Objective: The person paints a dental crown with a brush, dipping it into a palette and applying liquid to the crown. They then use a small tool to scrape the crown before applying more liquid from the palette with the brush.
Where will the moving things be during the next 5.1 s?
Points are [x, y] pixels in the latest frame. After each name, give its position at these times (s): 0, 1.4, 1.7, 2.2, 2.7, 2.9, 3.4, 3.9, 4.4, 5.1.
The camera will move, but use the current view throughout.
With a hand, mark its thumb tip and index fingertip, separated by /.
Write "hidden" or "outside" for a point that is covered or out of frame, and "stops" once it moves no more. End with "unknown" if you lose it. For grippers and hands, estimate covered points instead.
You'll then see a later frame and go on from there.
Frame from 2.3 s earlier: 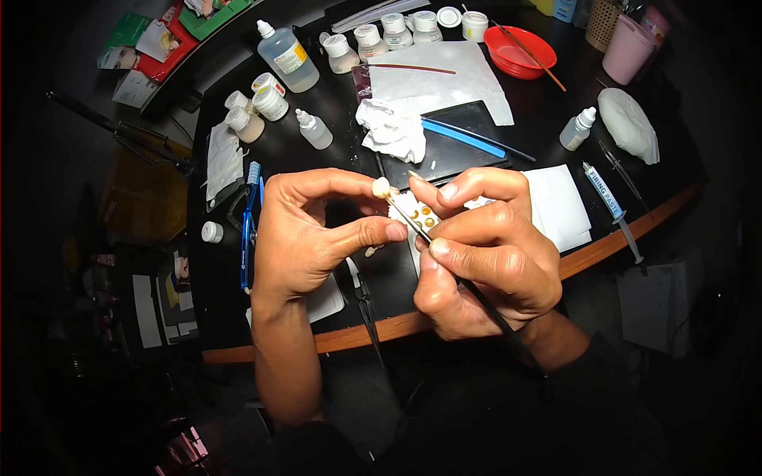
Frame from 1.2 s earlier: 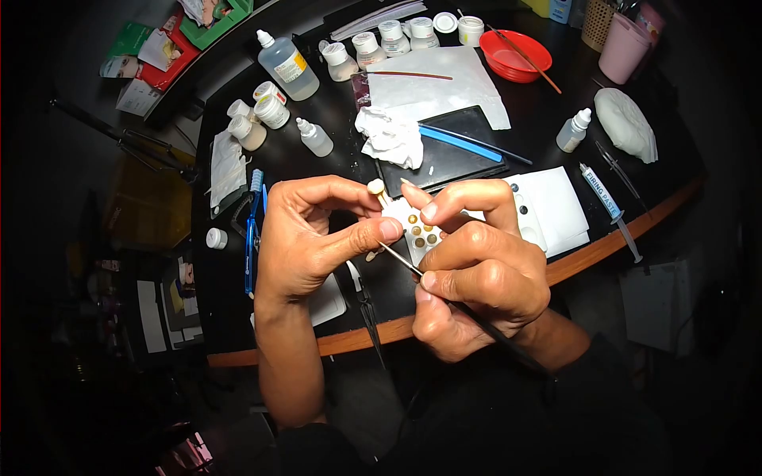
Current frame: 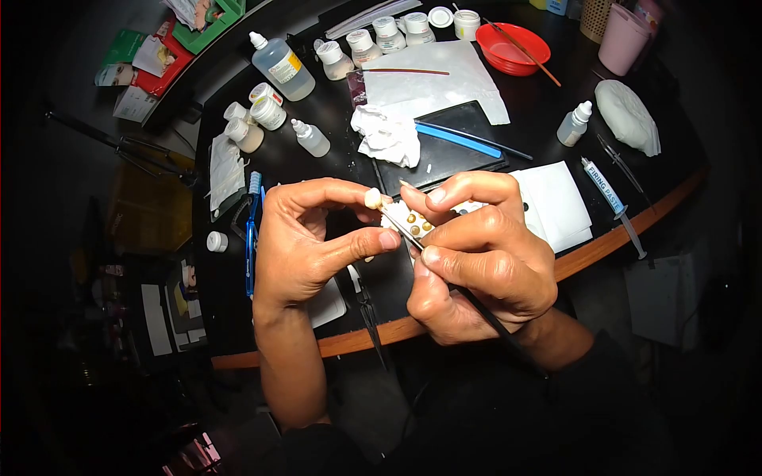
dental crown on white peg stand: [379, 205] [388, 210] [388, 212] [390, 212] [389, 214] [390, 215] [388, 207] [391, 208] [387, 203] [385, 199]
long black fine-tipped paintbrush: [462, 290] [401, 75] [396, 76] [391, 89] [393, 87] [394, 79] [536, 150] [512, 248] [509, 249] [492, 269]
left hand: [397, 242]/[382, 203] [387, 236]/[383, 223] [384, 242]/[382, 222] [383, 244]/[382, 222] [391, 239]/[383, 224] [392, 243]/[383, 224] [398, 237]/[379, 206] [398, 235]/[378, 204] [402, 239]/[387, 207] [398, 233]/[387, 212]
right hand: [425, 257]/[433, 260] [379, 73]/[367, 117] [373, 86]/[358, 112] [369, 93]/[374, 136] [370, 92]/[374, 136] [371, 88]/[371, 132] [480, 149]/[469, 138] [464, 242]/[467, 223] [463, 235]/[474, 222] [439, 235]/[460, 240]

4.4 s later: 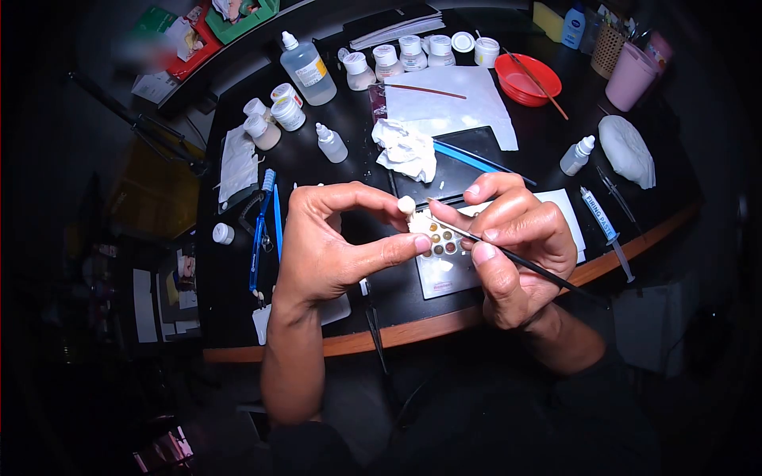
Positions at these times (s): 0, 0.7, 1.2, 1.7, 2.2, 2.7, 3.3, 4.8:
dental crown on white peg stand: [411, 212] [409, 208] [411, 206] [410, 212] [410, 208] [412, 208] [419, 222] [422, 223]
long black fine-tipped paintbrush: [519, 259] [502, 276] [506, 275] [506, 270] [510, 266] [513, 263] [543, 256] [539, 256]
right hand: [480, 245]/[491, 234] [458, 244]/[479, 248] [461, 240]/[482, 242] [460, 234]/[482, 238] [462, 233]/[483, 237] [468, 234]/[485, 235] [506, 247]/[501, 231] [502, 248]/[498, 234]

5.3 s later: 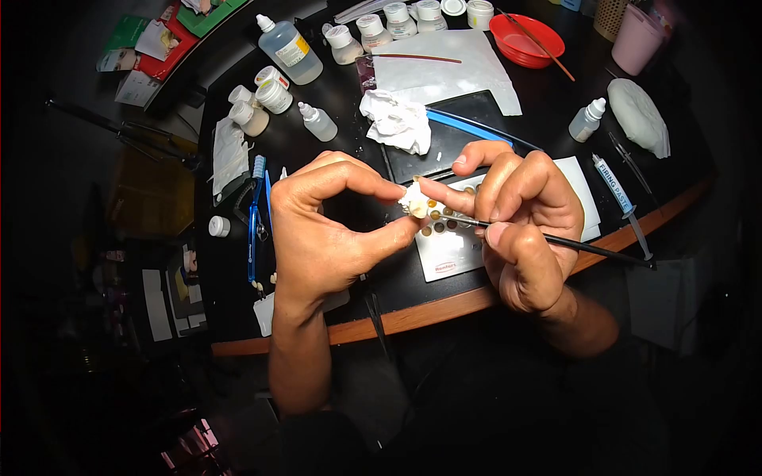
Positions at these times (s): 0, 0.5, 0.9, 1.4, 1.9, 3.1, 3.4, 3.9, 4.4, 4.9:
long black fine-tipped paintbrush: [548, 238] [537, 238] [532, 233] [534, 236] [533, 235] [535, 228] [527, 227] [530, 223] [534, 226] [539, 232]
right hand: [502, 229]/[500, 214] [493, 226]/[492, 215] [495, 219]/[487, 205] [498, 224]/[487, 209] [495, 221]/[486, 209] [494, 214]/[486, 198] [490, 209]/[484, 196] [487, 205]/[486, 193] [490, 209]/[484, 198] [494, 219]/[486, 204]

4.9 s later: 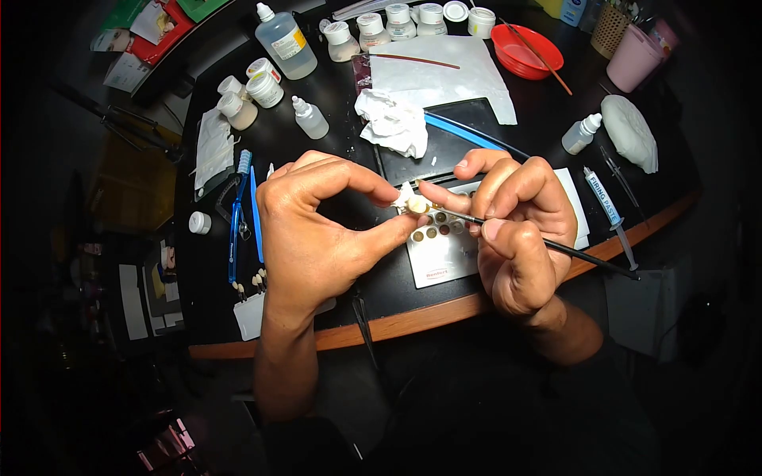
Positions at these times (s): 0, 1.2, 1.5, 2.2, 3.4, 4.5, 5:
dental crown on white peg stand: [413, 201] [391, 188] [391, 189] [392, 189] [392, 193] [392, 193] [395, 199]
left hand: [403, 216]/[386, 199] [399, 217]/[389, 200] [399, 220]/[390, 202] [400, 219]/[387, 201] [403, 224]/[387, 200] [402, 226]/[386, 204] [403, 237]/[392, 201]
right hand: [496, 228]/[490, 212] [504, 221]/[505, 206] stops

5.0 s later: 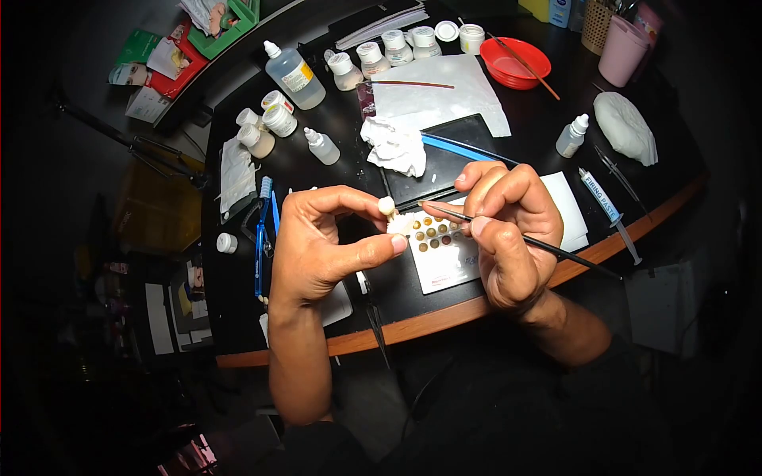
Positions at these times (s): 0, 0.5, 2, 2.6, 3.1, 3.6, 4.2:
dental crown on white peg stand: [392, 214] [392, 214] [390, 211] [390, 210] [387, 208] [375, 193] [359, 180]
long black fine-tipped paintbrush: [526, 239] [526, 239] [526, 239] [527, 240] [525, 239] [598, 220] [529, 178]
left hand: [400, 246]/[390, 216] [401, 247]/[391, 215] [398, 240]/[388, 224] [397, 236]/[388, 223] [397, 234]/[389, 222] [382, 217]/[372, 203] [365, 201]/[360, 196]
right hand: [487, 227]/[484, 213] [483, 225]/[484, 218] [484, 226]/[486, 216] [485, 225]/[485, 218] [487, 227]/[485, 214] [554, 196]/[561, 189] [494, 174]/[499, 159]

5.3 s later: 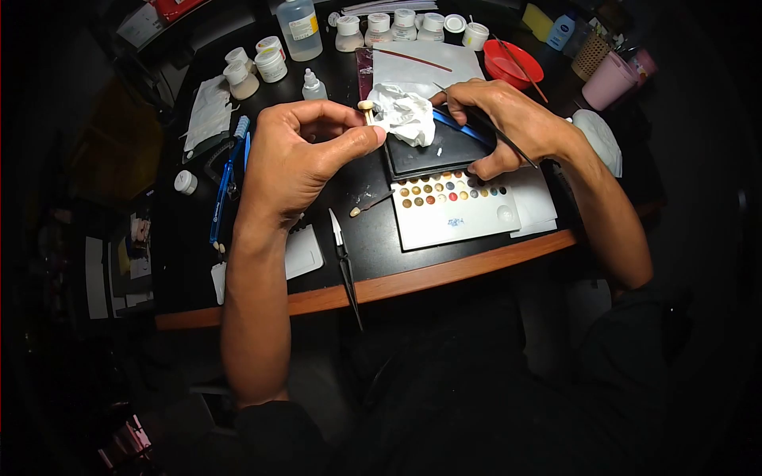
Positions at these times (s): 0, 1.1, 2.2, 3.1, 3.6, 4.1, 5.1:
dental crown on white peg stand: [369, 115] [373, 120] [361, 112] [387, 133] [391, 144] [389, 147] [385, 131]
long black fine-tipped paintbrush: [494, 131] [512, 194] [438, 198] [570, 231] [566, 230] stops
black rectangular tray lid: [438, 143] [452, 212] [461, 199] stops
crumpled white tissue: [404, 114] [416, 177] [362, 188] [368, 193] stops
flat blue spatula tool: [458, 126] [478, 199] hidden [474, 186] stops
left hand: [378, 137]/[368, 131] [377, 139]/[369, 134] [368, 134]/[360, 123] [398, 157]/[382, 132] [401, 166]/[383, 139] [399, 166]/[380, 142] [391, 160]/[380, 145]
right hand: [483, 160]/[464, 114] [493, 239]/[493, 189] [397, 190]/[403, 164] [548, 195]/[553, 191] [545, 197]/[551, 194] stops

